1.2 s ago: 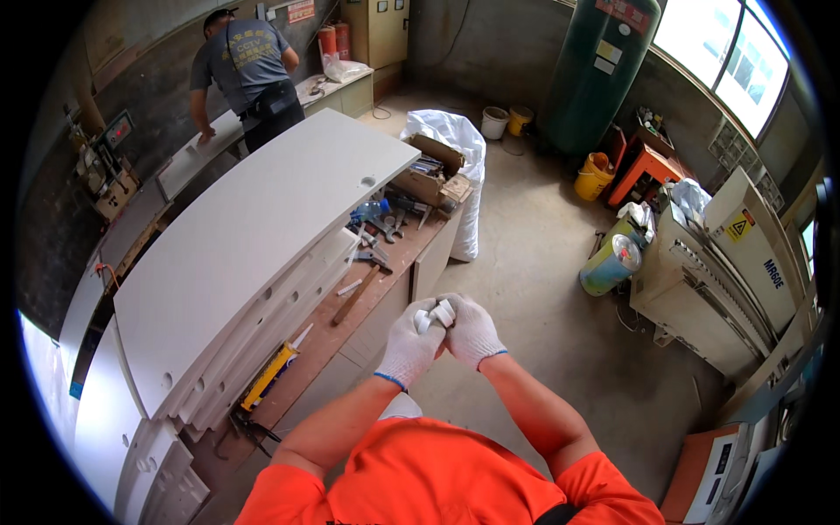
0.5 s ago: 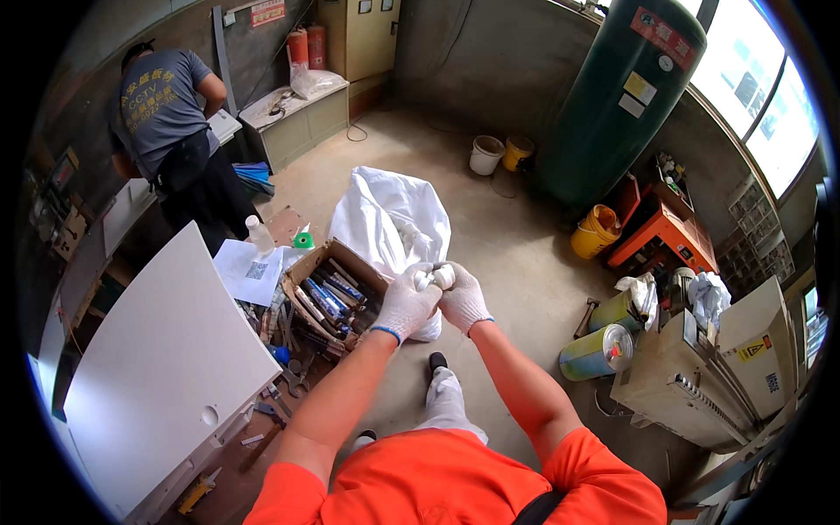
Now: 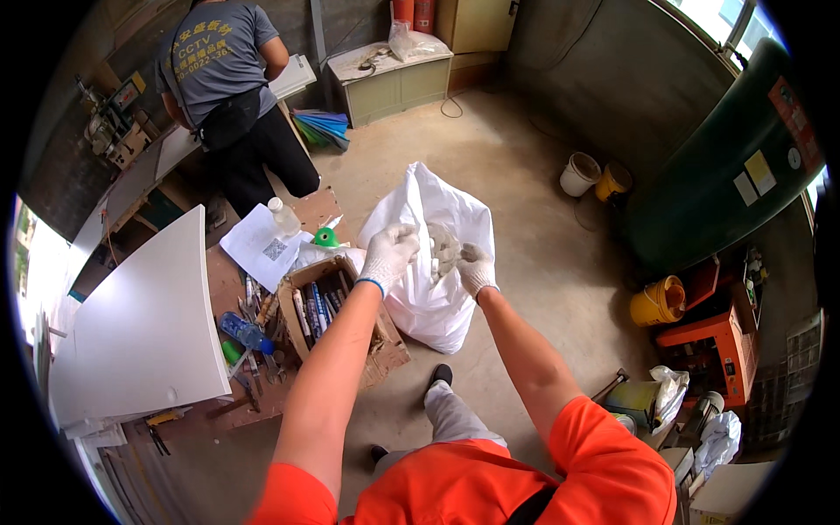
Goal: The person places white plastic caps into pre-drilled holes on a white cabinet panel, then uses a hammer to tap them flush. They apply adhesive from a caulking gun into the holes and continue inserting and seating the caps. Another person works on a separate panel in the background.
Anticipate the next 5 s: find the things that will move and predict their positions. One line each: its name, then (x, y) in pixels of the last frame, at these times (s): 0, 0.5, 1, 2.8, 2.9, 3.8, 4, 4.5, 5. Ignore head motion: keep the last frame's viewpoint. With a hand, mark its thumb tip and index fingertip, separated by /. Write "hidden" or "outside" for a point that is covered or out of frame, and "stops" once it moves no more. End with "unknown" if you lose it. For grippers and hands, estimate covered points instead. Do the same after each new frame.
small white plastic cap: hidden (214, 450) (214, 450) hidden hidden (148, 507) (166, 503) (427, 290) hidden
left hand: (414, 241)/(411, 235) (319, 512)/(326, 510) outside (268, 467)/(271, 466) (269, 479)/(274, 479) (196, 490)/(179, 482) (222, 491)/(205, 473) (264, 479)/(258, 463) (250, 503)/(246, 491)
right hand: (455, 257)/(463, 245) (246, 465)/(239, 457) (146, 482)/(137, 474) unknown

